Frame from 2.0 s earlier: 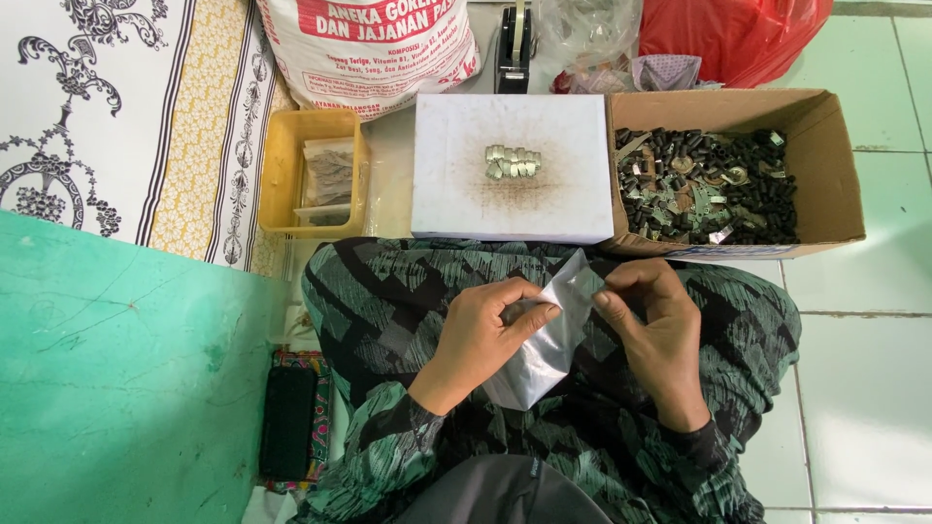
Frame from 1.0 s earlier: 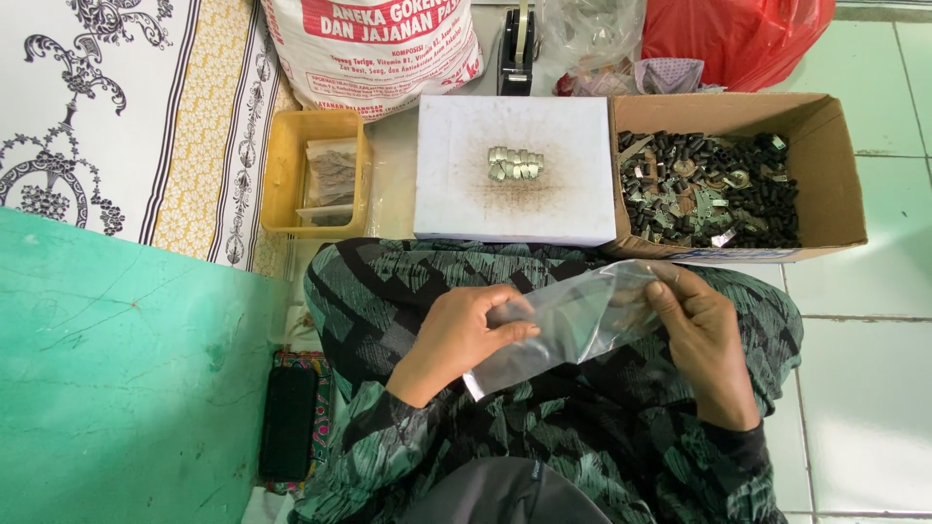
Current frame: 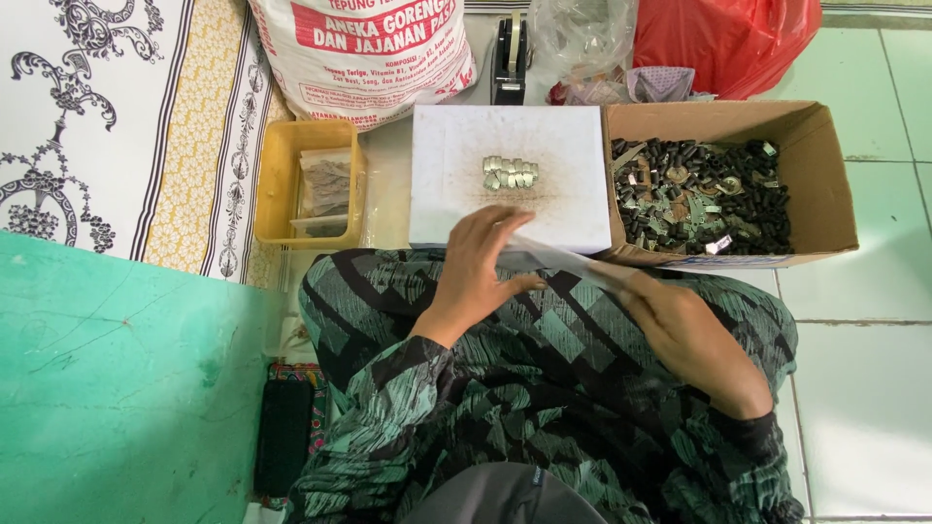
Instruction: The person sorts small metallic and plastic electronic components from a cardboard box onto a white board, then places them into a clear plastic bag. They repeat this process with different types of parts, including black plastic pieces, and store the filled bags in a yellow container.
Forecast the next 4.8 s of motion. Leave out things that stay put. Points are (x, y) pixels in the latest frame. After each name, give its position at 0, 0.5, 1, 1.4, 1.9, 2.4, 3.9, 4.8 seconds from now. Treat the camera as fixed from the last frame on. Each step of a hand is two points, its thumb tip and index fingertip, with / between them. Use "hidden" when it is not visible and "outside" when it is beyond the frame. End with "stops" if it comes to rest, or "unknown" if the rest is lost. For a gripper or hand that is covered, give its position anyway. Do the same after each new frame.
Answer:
clear plastic bag: (565, 265) (526, 239) (488, 196) (481, 194) (479, 192) (482, 207) (473, 206) (471, 191)
first bunch of small metal clips: (527, 173) (527, 173) (527, 173) (527, 173) (532, 173) (534, 175) (482, 156) hidden
left hand: (552, 285)/(535, 213) (519, 235)/(529, 223) (465, 179)/(461, 177) (470, 184)/(460, 180) (451, 183)/(450, 184) (457, 181)/(455, 183) (469, 180)/(463, 178) (462, 171)/(460, 167)
right hand: (618, 298)/(599, 269) (536, 247)/(525, 237) (535, 157)/(535, 141) (526, 177)/(534, 171) (533, 182)/(538, 167) (529, 187)/(536, 169) (497, 157)/(490, 158) (475, 154)/(472, 146)

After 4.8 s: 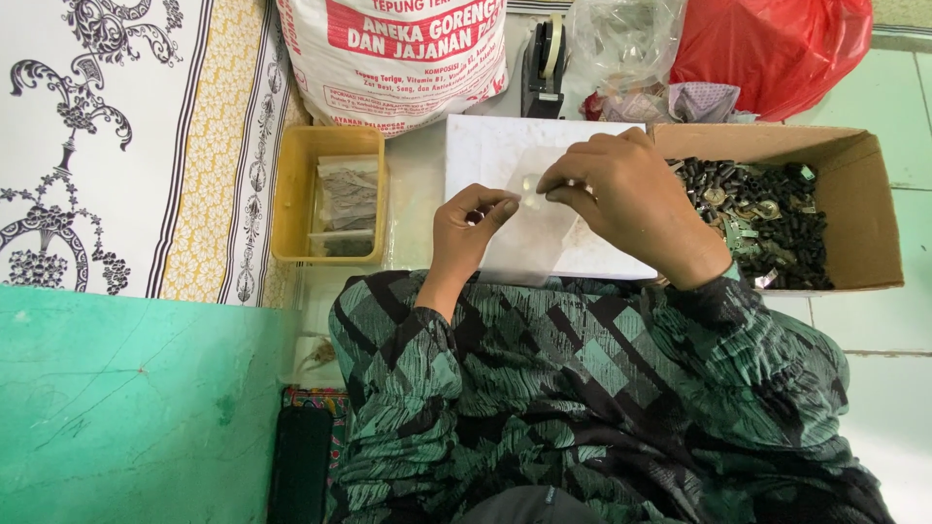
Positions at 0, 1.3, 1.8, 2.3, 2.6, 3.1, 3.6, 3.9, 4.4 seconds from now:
clear plastic bag: (527, 226) (478, 197) (480, 196) (489, 199) (521, 191) (551, 220) (580, 243) (586, 251) (576, 248)
first bunch of small metal clips: hidden (505, 255) (502, 254) (502, 256) (502, 254) (522, 266) hidden hidden hidden
second bunch of small metal clips: hidden (556, 193) (556, 191) (571, 183) (643, 109) (598, 183) (606, 192) (609, 201) (610, 204)
left hand: (519, 204)/(515, 199) (456, 172)/(458, 173) (460, 175)/(462, 175) (474, 184)/(474, 181) (504, 195)/(500, 190) (543, 209)/(538, 202) (566, 208)/(568, 203) (568, 216)/(572, 212) (555, 223)/(555, 214)
right hand: (548, 194)/(547, 187) (555, 209)/(562, 183) (559, 208)/(560, 182) (569, 194)/(572, 176) (636, 129)/(654, 97) (603, 189)/(591, 168) (615, 206)/(592, 187) (623, 207)/(595, 191) (619, 211)/(592, 206)

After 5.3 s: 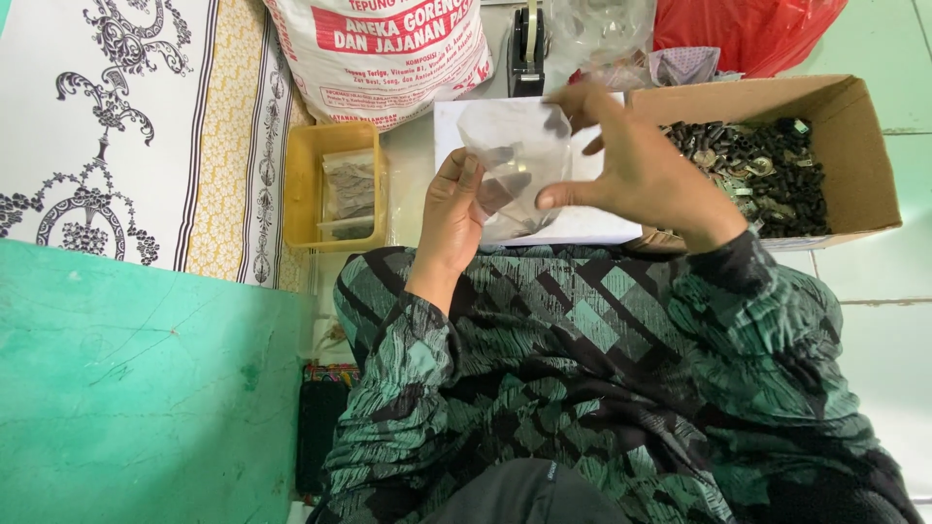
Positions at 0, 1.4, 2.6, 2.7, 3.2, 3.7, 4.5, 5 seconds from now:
clear plastic bag: (517, 172) (566, 194) (477, 168) (470, 170) (467, 164) (472, 163) (479, 174) (514, 171)
second bunch of small metal clips: (527, 223) (507, 225) (478, 229) (476, 227) (475, 226) (476, 226) stops
third bunch of small metal clips: (513, 172) (513, 172) hidden hidden hidden (546, 195) (570, 179) (582, 110)
left hand: (474, 163)/(485, 158) (504, 210)/(484, 181) (457, 174)/(449, 161) (446, 172)/(443, 160) (425, 167)/(434, 159) (442, 165)/(439, 151) (444, 161)/(450, 157) (489, 172)/(485, 170)
right hand: (536, 210)/(547, 106) (601, 196)/(614, 185) (523, 177)/(506, 164) (520, 188)/(500, 173) (552, 202)/(538, 186) (562, 202)/(547, 181) (579, 188)/(579, 178) (583, 126)/(588, 109)

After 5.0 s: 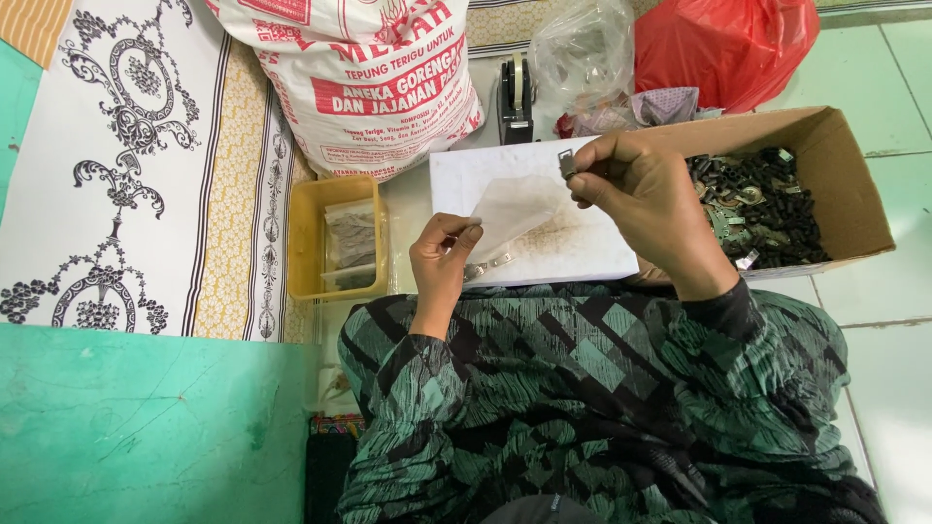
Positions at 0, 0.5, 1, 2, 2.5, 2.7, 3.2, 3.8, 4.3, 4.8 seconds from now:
clear plastic bag: (507, 221) (503, 224) (513, 217) (559, 232) (577, 246) (578, 247) (633, 227) (720, 171) (606, 234) (566, 252)
second bunch of small metal clips: (478, 269) (478, 263) hidden hidden hidden hidden (609, 291) (612, 274) (513, 248) (510, 246)
third bunch of small metal clips: (566, 164) (516, 186) (532, 178) (590, 202) (582, 216) (581, 215) (634, 210) hidden hidden hidden
left hand: (483, 223)/(479, 221) (483, 225)/(480, 223) (485, 211)/(492, 207) (522, 215)/(538, 213) (513, 218)/(530, 213) (509, 218)/(522, 208) (548, 213)/(565, 200) (580, 258)/(593, 243) (501, 240)/(511, 241) (472, 224)/(475, 214)
right hand: (567, 181)/(571, 165) (538, 191)/(532, 181) (553, 184)/(552, 176) (615, 187)/(611, 186) (601, 211)/(593, 200) (599, 251)/(598, 212) (659, 190)/(676, 176) (869, 65)/(892, 52) (709, 218)/(714, 220) (645, 260)/(646, 255)

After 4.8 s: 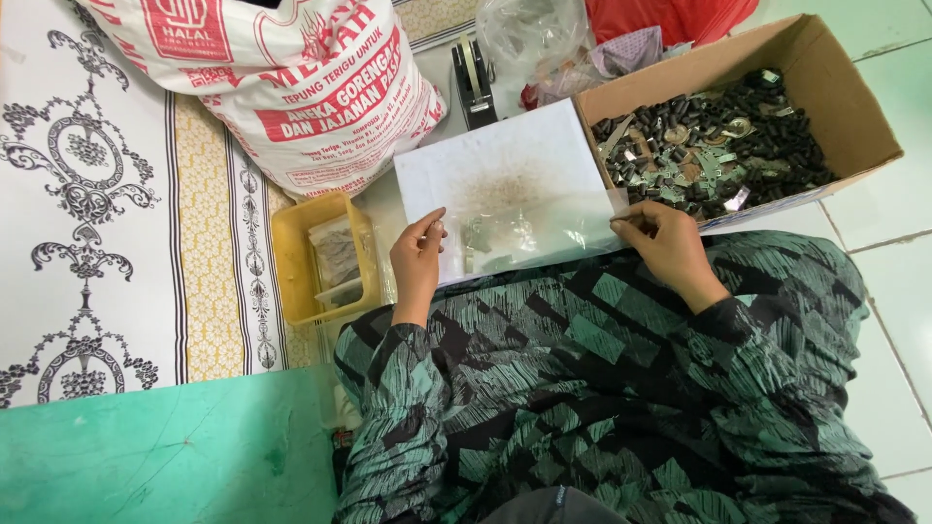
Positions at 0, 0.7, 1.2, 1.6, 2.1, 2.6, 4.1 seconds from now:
clear plastic bag: (536, 233) (540, 221) (549, 228) (540, 204) (633, 99) (554, 3) (540, 68)
second bunch of small metal clips: (478, 237) (475, 241) hidden hidden hidden (634, 187) (617, 221)
left hand: (436, 223)/(439, 212) (455, 216)/(454, 215) (515, 254)/(505, 215) (515, 254)/(482, 208) (561, 242)/(503, 162) (612, 198)/(610, 155) (611, 232)/(499, 77)
right hand: (618, 225)/(620, 219) (613, 214)/(616, 212) (612, 225)/(611, 219) (593, 172)/(587, 163) (632, 47)/(618, 48) unknown

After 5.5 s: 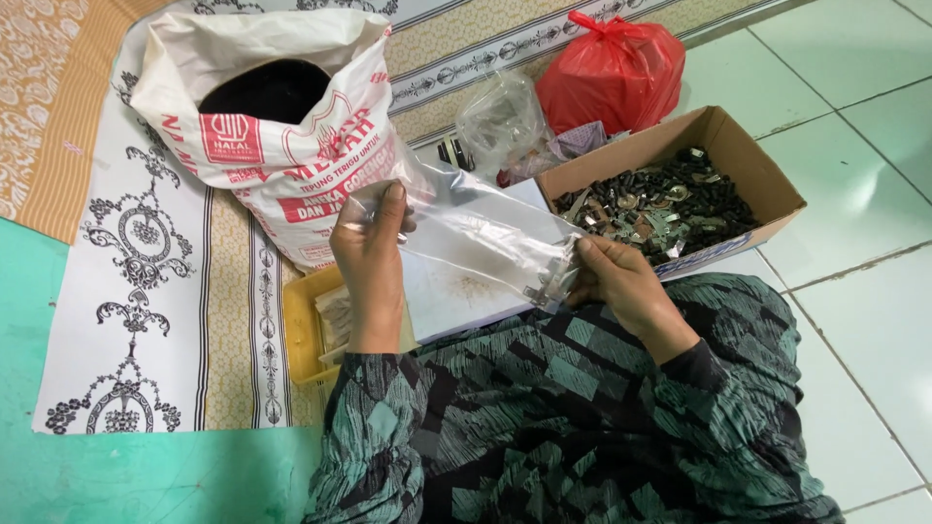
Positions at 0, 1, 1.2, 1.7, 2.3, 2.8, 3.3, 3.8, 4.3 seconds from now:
clear plastic bag: (488, 233) (489, 279) (484, 282) (474, 280) (466, 274) (468, 285) (471, 279) (484, 259) (495, 250)
second bunch of small metal clips: (558, 277) (536, 280) (529, 277) (522, 273) (511, 271) (511, 299) (505, 314) (505, 312) hidden
left hand: (400, 186)/(400, 191) (425, 278)/(424, 280) (430, 287)/(425, 286) (436, 288)/(420, 279) (419, 287)/(399, 273) (423, 277)/(404, 259) (431, 255)/(415, 231) (452, 265)/(421, 231) (524, 295)/(518, 259)
right hand: (581, 243)/(565, 257) (559, 270)/(563, 270) (559, 281)/(561, 265) (549, 279)/(539, 274) (540, 306)/(530, 287) (509, 325)/(516, 320) (478, 267)/(478, 246) (481, 225)/(479, 227) (495, 198)/(498, 200)

